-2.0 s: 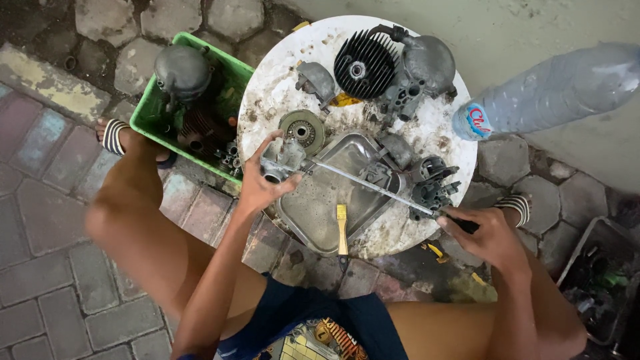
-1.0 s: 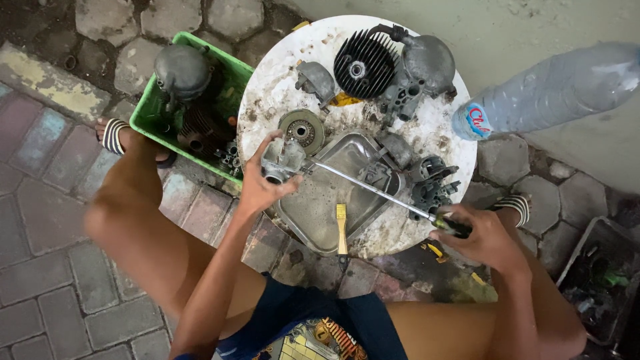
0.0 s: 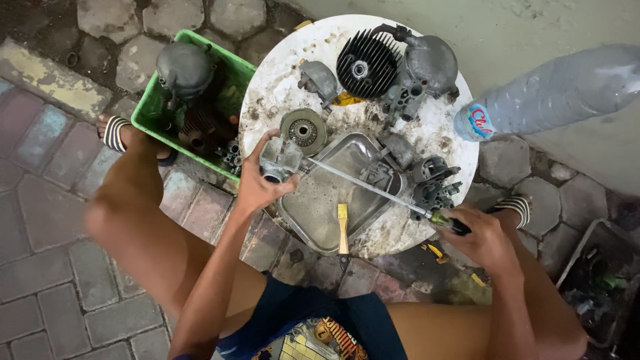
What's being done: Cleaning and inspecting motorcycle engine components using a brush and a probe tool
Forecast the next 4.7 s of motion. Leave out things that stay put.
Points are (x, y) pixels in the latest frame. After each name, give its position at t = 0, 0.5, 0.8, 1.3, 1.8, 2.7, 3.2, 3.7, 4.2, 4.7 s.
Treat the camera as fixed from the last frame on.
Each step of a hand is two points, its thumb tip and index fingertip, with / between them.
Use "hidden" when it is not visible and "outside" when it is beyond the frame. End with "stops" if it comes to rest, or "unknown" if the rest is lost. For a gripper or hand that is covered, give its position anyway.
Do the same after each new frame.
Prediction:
gray metal carburetor body: (281, 160) (282, 160) (273, 156) (272, 159) (325, 196) (343, 216) stops
long screwdriver with green-black handle: (390, 196) (385, 199) (382, 191) (356, 167) (337, 164) stops
left hand: (294, 178)/(276, 130) (295, 180)/(279, 130) (289, 172)/(275, 137) (287, 165)/(262, 161) (324, 198)/(302, 184) (352, 241)/(355, 216) (350, 245)/(350, 204) (346, 242)/(347, 201) (341, 250)/(346, 204) (345, 248)/(349, 201)
right hand: (441, 228)/(443, 203) (431, 229)/(430, 219) (429, 219)/(433, 212) (379, 224)/(387, 219) (347, 224)/(359, 213) (359, 207)/(351, 193) (362, 207)/(350, 201) (368, 215)/(362, 210) (356, 209)/(358, 211) (355, 208)/(364, 210)

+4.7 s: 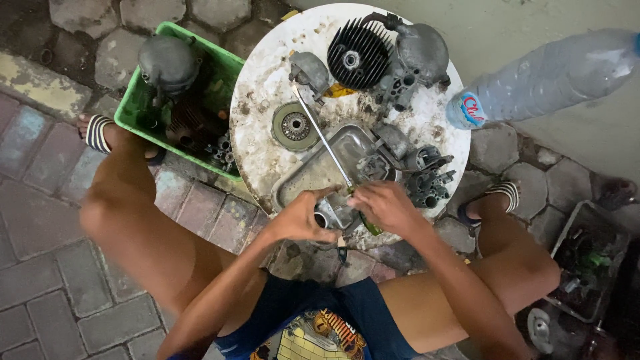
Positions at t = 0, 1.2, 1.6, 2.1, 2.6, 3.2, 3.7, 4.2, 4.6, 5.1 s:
gray metal carburetor body: (336, 211) (334, 207) (315, 186) (302, 179) (292, 168) stops
long screwdriver with green-black handle: (335, 160) (336, 160) (337, 161) (367, 156) (398, 175) (400, 185) (400, 186) stops
left hand: (343, 242)/(345, 195) (336, 232)/(338, 187) (331, 207)/(319, 169) (313, 205)/(304, 153) (287, 196)/(293, 139) (279, 196)/(293, 138) (277, 193)/(293, 138) (279, 192)/(294, 140) (278, 194)/(294, 138) (279, 190)/(295, 145)
right hand: (351, 202)/(360, 204) (350, 195)/(352, 198) (343, 210)/(366, 196) (369, 198)/(382, 181) (440, 186)/(452, 179) (443, 189)/(460, 188) (443, 191)/(461, 190) (442, 195)/(460, 188) (443, 194)/(456, 192) (435, 211)/(458, 191)

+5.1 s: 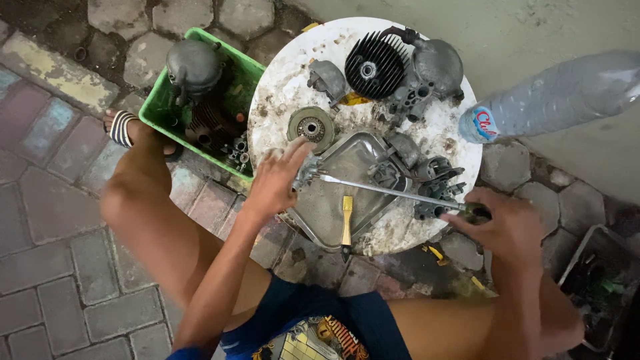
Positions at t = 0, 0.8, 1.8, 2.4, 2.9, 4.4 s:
long screwdriver with green-black handle: (412, 196) (414, 202) (427, 201) (431, 205) (405, 205) (405, 197)
right hand: (446, 218)/(470, 200) (465, 222)/(469, 206) (468, 208)/(471, 203) (459, 212)/(471, 207) (463, 229)/(463, 212) (474, 215)/(459, 198)

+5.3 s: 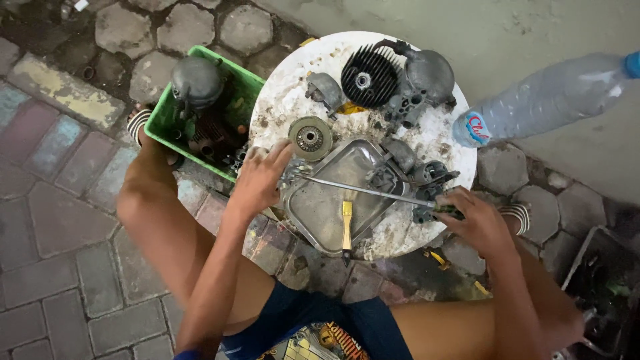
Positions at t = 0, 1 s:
right hand: (438, 213)/(442, 193) (424, 220)/(430, 194)

